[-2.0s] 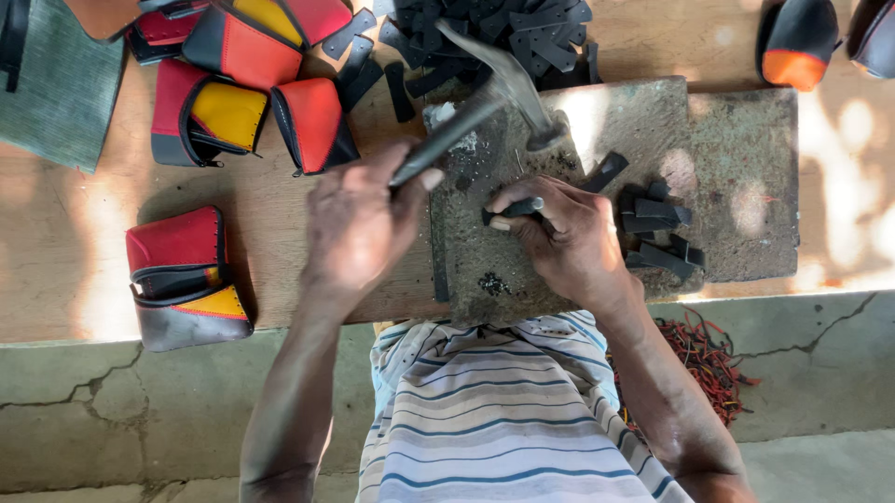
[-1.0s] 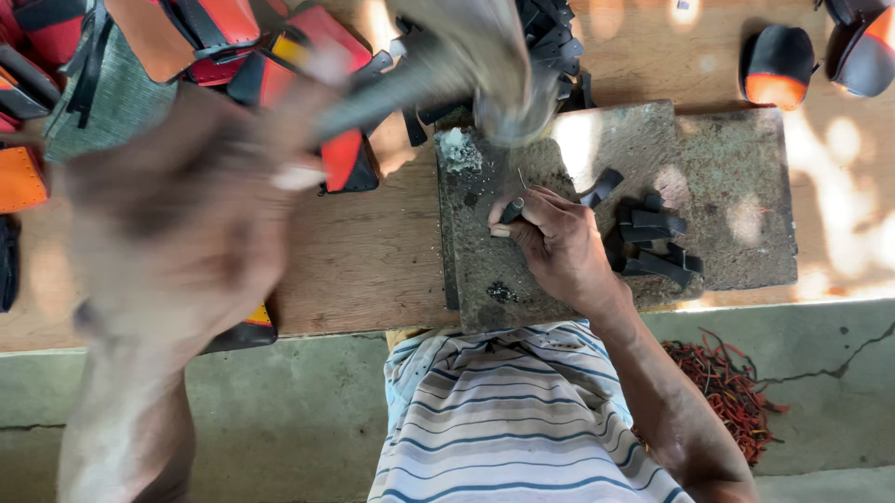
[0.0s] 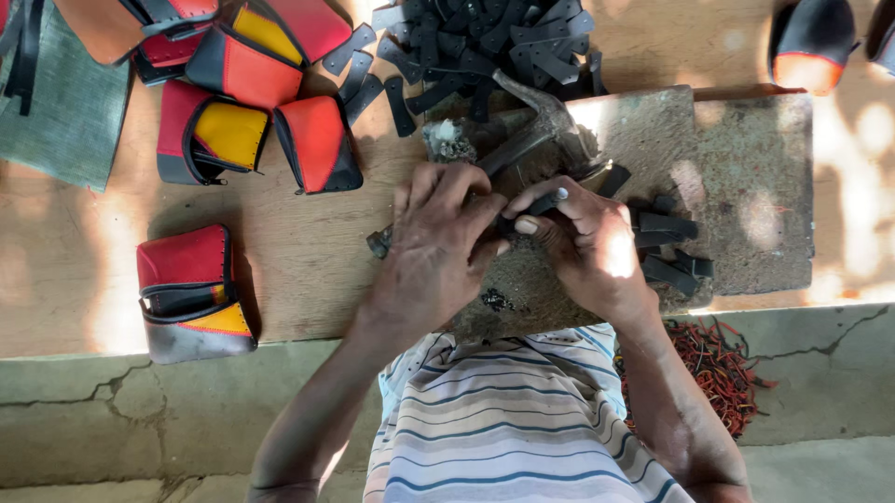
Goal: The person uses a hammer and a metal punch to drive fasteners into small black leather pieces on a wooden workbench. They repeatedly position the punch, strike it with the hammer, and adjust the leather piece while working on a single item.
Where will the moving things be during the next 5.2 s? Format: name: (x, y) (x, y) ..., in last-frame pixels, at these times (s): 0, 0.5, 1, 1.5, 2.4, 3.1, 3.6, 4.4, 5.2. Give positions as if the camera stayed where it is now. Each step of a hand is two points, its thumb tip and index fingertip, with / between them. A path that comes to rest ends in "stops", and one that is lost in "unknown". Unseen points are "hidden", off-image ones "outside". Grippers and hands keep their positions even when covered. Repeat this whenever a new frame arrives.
metal claw hammer: (492, 162) (492, 162) (492, 162) (492, 162) (452, 238) (467, 180) (469, 168) (462, 180) (420, 176)
dark metal punch: (541, 204) (598, 185) (552, 207) (539, 217) hidden (541, 217) (554, 206) (545, 220) (539, 217)
left hand: (504, 244)/(499, 206) (507, 238)/(500, 215) (504, 239)/(498, 214) (501, 237)/(496, 212) (409, 275)/(412, 215) (457, 206)/(451, 164) (508, 246)/(503, 219) (457, 219)/(420, 200) (402, 220)/(396, 206)
right hand: (535, 222)/(516, 207) (574, 187)/(585, 179) (531, 214)/(531, 200) (519, 220)/(520, 209) (521, 232)/(515, 225) (515, 225)/(522, 216) (526, 217)/(535, 203) (522, 222)/(522, 211) (524, 223)/(522, 213)

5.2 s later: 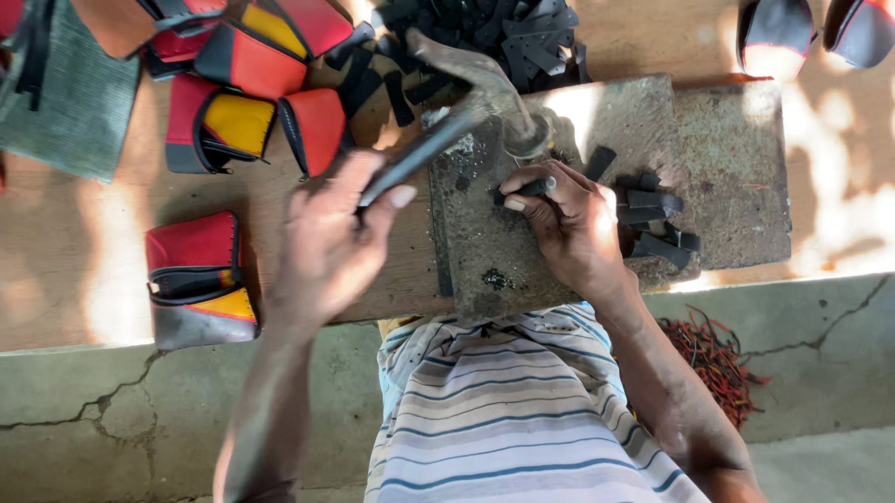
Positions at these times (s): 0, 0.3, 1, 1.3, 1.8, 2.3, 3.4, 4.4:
metal claw hammer: (417, 151) (415, 164) (463, 131) (473, 150) (464, 147) stops
dark metal punch: (530, 190) (531, 194) (538, 198) (541, 189) (569, 176) (603, 169) (646, 197) (485, 94)
small black leather piece: (505, 197) (505, 197) (505, 197) (505, 197) (518, 202) (527, 194) hidden hidden
small black leather piece: (597, 165) (597, 165) (597, 165) (597, 165) (597, 165) (597, 165) (583, 139) (511, 213)
left hand: (401, 193)/(395, 180) (382, 211)/(395, 139) (447, 169)/(438, 118) (468, 185)/(456, 154) (504, 218)/(500, 195) (507, 213)/(499, 194) (575, 109)/(571, 113) (498, 219)/(500, 188)
right hand: (516, 197)/(513, 186) (518, 200)/(514, 187) (520, 202)/(514, 192) (527, 198)/(517, 189) (542, 176)/(552, 166) (574, 174)/(577, 170) (610, 198)/(625, 178) (464, 104)/(473, 92)

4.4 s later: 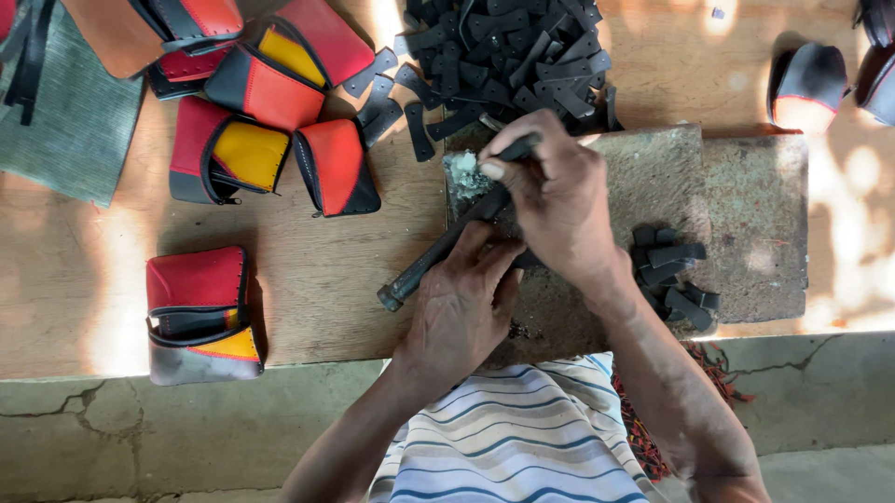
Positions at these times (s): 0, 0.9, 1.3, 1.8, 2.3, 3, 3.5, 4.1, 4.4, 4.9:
metal claw hammer: (468, 224) (468, 224) (468, 224) (468, 224) (478, 208) (464, 251) (481, 244) (498, 237) (507, 171) (495, 188)
dark metal punch: (512, 151) (563, 245) (563, 244) (563, 245) (556, 248) (553, 262) (547, 255) (555, 266) (578, 236) (611, 228)
left hand: (514, 275)/(518, 243) (508, 275)/(513, 241) (508, 274)/(512, 238) (447, 247)/(444, 236) (464, 241)/(449, 226) (422, 303)/(433, 228) (418, 304)/(445, 258) (416, 285)/(467, 240) (480, 192)/(489, 177) (516, 262)/(515, 243)
right hand: (488, 158)/(500, 149) (549, 246)/(549, 233) (550, 246)/(550, 235) (554, 252)/(542, 243) (557, 255)/(539, 242) (563, 273)/(534, 261) (540, 271)/(535, 262) (552, 264)/(536, 254) (549, 252)/(566, 239) (590, 238)/(584, 234)

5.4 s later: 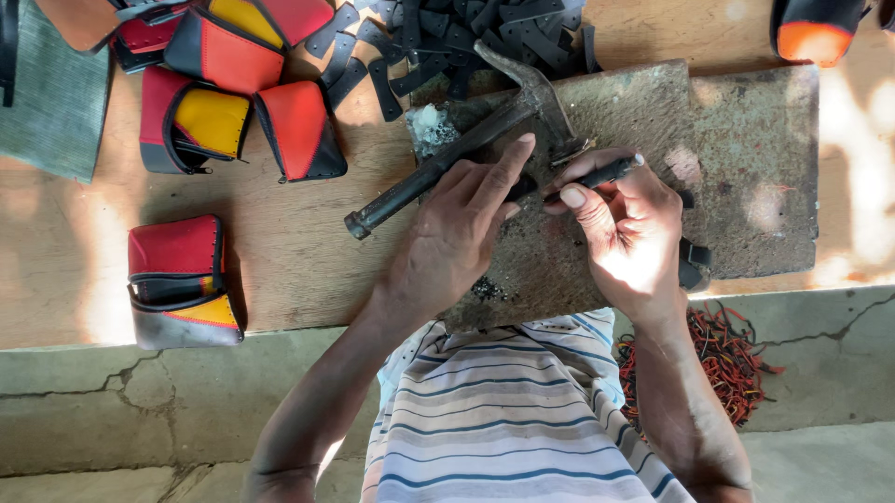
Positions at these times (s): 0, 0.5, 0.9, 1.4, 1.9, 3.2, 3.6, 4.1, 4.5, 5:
metal claw hammer: (464, 145) (464, 145) (464, 145) (464, 145) (464, 145) (464, 145) (454, 157) (371, 154) (422, 210) (430, 217)
dark metal punch: (597, 177) (596, 178) (605, 176) (555, 193) (535, 193) (521, 197) (512, 205) (514, 207) (517, 218) (531, 205)
small black leather piece: (519, 189) (509, 186) (505, 199) (500, 214) stops
left hand: (512, 214)/(520, 133) (500, 226)/(495, 135) (558, 212)/(515, 111) (493, 236)/(467, 132) (485, 259)/(483, 226) (395, 156)/(383, 151) (447, 178)/(412, 159) (360, 193)/(341, 162) (390, 257)/(385, 186) (381, 259)/(393, 202)
right hand: (568, 189)/(568, 182) (564, 188)/(566, 183) (570, 187)/(578, 177) (529, 207)/(534, 192) (506, 205)/(513, 193) (519, 210)/(500, 198) (527, 216)/(494, 205) (513, 215)/(497, 208) (512, 221)/(499, 214) (510, 221)/(491, 203)

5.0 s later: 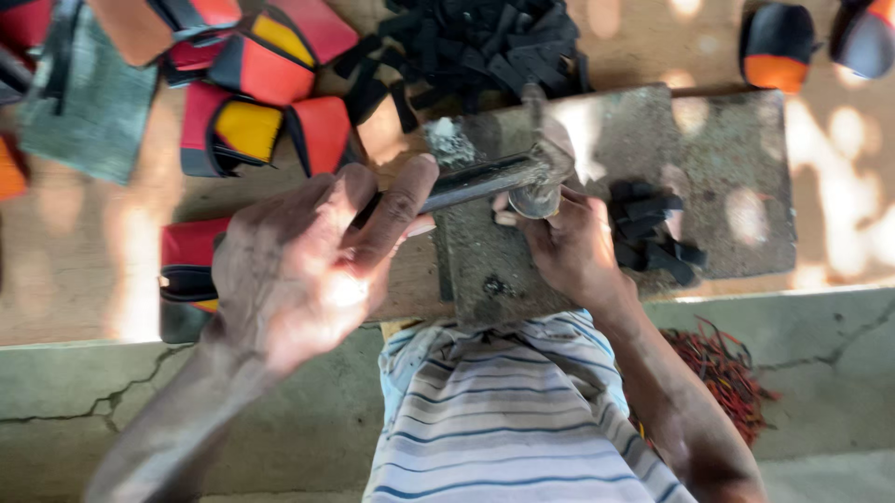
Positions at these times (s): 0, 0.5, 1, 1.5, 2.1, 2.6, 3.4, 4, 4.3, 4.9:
metal claw hammer: (450, 187) (465, 163) (464, 158) (461, 162) (458, 165) (428, 171) (418, 172) (432, 158) (433, 160) (420, 157)
dark metal punch: (534, 198) (547, 186) (544, 197) (536, 200) (530, 206) (526, 211) (521, 217) (546, 190) (550, 189) (527, 200)
left hand: (406, 229)/(420, 172) (455, 190)/(451, 158) (475, 207)/(462, 153) (459, 194)/(432, 151) (455, 186)/(433, 172) (391, 212)/(390, 142) (411, 194)/(414, 132) (429, 186)/(431, 154) (434, 185)/(429, 144) (410, 186)/(414, 128)
right hand: (516, 214)/(499, 197) (526, 188)/(529, 183) (525, 197)/(523, 187) (520, 201)/(514, 192) (517, 206)/(511, 202) (531, 220)/(508, 204) (525, 220)/(511, 211) (516, 198)/(517, 186) (521, 193)/(520, 184) (527, 207)/(508, 201)

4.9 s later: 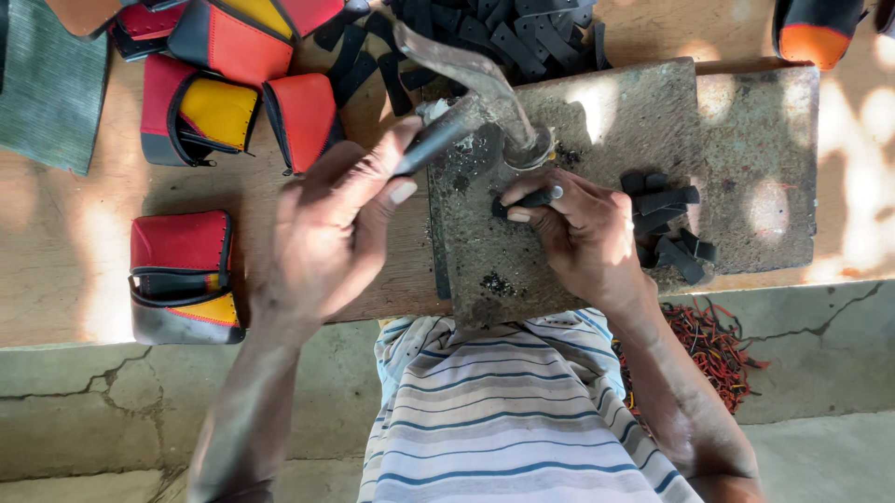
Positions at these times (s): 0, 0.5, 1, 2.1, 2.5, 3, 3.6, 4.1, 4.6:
metal claw hammer: (417, 154) (393, 150) (476, 191) (473, 154) stops
dark metal punch: (536, 198) (532, 204) (523, 209) (610, 231) (588, 246) (748, 203) (810, 149) (814, 188) (660, 207)
small black leather piece: (503, 208) (503, 208) hidden (527, 209) hidden hidden hidden hidden hidden
small bunch of black leather pieces: (666, 225) (666, 225) (666, 225) (666, 225) (666, 225) (669, 230) (627, 210) (598, 205) (606, 189)
left hand: (406, 186)/(409, 122) (353, 203)/(349, 122) (398, 214)/(513, 134) (507, 233)/(504, 199) (507, 115)/(494, 67) (681, 267)/(677, 171) (628, 245)/(646, 189) (676, 282)/(688, 268) (557, 211)/(572, 181)
right hand: (535, 205)/(514, 199) (526, 209)/(513, 202) (532, 215)/(514, 196) (586, 227)/(593, 220) (567, 245)/(574, 235) (729, 194)/(721, 192) (790, 155)/(767, 146) (784, 191)/(770, 179) (628, 206)/(626, 196)

